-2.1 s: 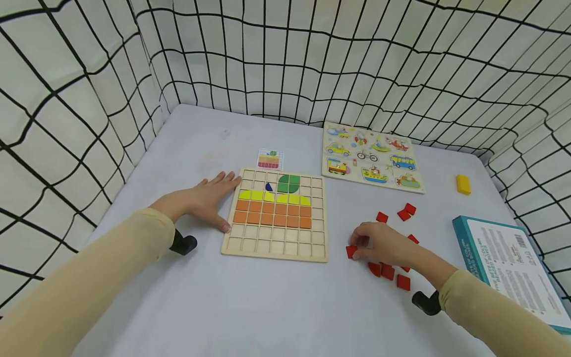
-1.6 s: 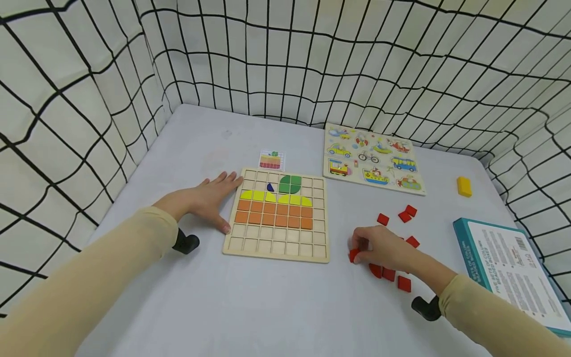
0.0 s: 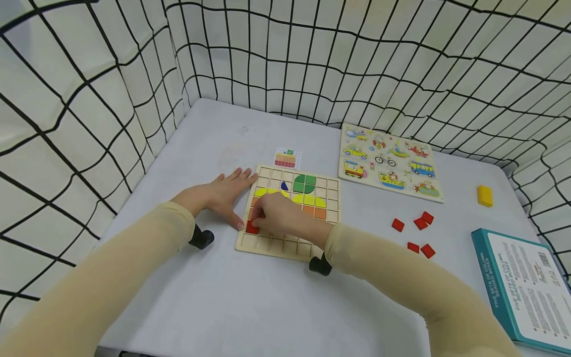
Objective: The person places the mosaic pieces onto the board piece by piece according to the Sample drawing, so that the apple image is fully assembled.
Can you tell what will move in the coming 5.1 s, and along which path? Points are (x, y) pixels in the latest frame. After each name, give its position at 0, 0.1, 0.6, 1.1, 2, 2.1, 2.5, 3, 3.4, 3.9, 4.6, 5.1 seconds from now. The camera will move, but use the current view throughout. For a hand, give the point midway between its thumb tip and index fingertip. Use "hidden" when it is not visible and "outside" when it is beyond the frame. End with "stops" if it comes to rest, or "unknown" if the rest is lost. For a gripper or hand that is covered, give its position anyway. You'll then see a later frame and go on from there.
red square tile: (398, 225) (398, 225) (398, 225) (398, 225) (398, 223) (398, 223) (394, 224) (315, 220) (270, 227) (266, 229) stops
right hand: (244, 224) (243, 224) (243, 223) (285, 209) (384, 224) (384, 225) (382, 223) (306, 218) (261, 224) (255, 226) (254, 225) (314, 207)

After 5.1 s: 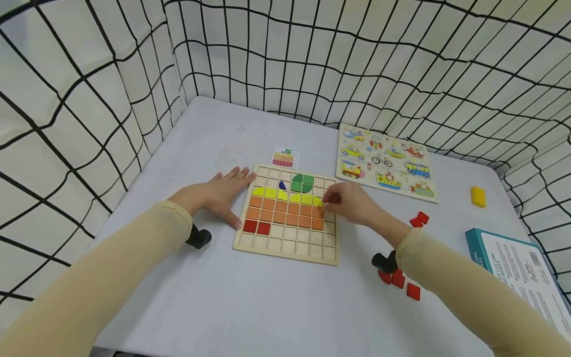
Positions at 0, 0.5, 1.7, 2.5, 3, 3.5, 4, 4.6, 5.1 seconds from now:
red square tile: (416, 222) (416, 222) (379, 214) (279, 228) stops
right hand: (312, 207) (400, 207) (368, 213) (268, 223) (266, 227) (267, 227) (334, 206) (407, 211) (408, 217)

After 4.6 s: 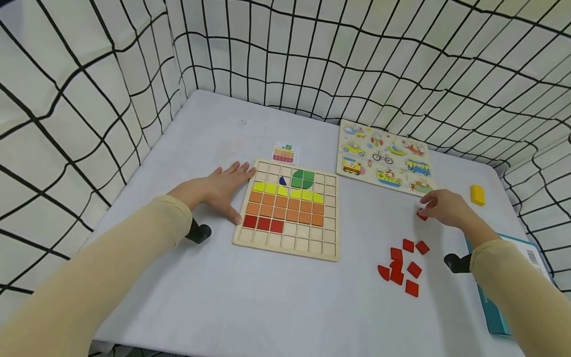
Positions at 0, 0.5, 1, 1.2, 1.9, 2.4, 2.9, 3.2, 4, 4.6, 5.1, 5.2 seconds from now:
red square tile: (423, 214) (422, 212) (422, 212) (422, 212) (387, 207) (323, 216) (291, 228) stops
right hand: (407, 209) (408, 214) (409, 215) (409, 215) (375, 207) (316, 215) (281, 226) (280, 226) (282, 224) (356, 228) (382, 254) (382, 255)

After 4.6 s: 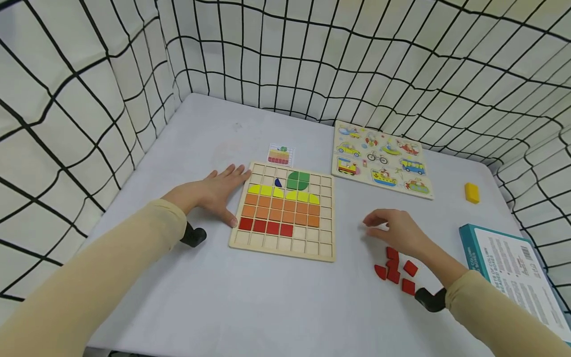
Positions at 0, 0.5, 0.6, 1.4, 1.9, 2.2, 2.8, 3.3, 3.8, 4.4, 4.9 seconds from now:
red square tile: (393, 254) (392, 252) (392, 252) (334, 231) (301, 233) stops
red square tile: (405, 244) (405, 244) (405, 244) (405, 244) (405, 244) (405, 244) (405, 244) (405, 244) (405, 244) (378, 231) (318, 233)
right hand: (352, 228) (378, 253) (378, 254) (325, 229) (290, 230) (288, 229) (295, 228) (368, 226) (391, 244) (367, 232) (309, 231)

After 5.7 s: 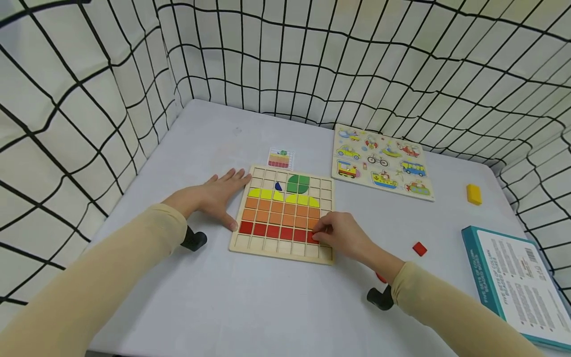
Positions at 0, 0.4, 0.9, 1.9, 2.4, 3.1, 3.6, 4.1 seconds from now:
red square tile: (419, 249) (419, 249) (419, 249) (418, 248) (369, 240) (304, 240) (312, 234) (371, 234)
right hand: (302, 236) (315, 229) (384, 228) (403, 246) (354, 238) (290, 237) (298, 231) (356, 230)

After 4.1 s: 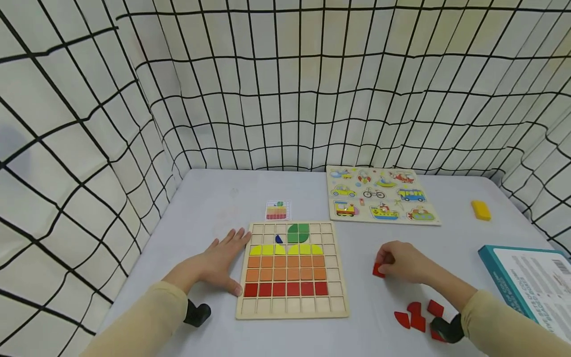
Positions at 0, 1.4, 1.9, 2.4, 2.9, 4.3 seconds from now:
red quarter-circle tile: (402, 319) (398, 313) (377, 300) (304, 287) (275, 283) (249, 302)
right hand: (365, 267) (383, 316) (359, 305) (289, 289) (262, 285) (236, 299)

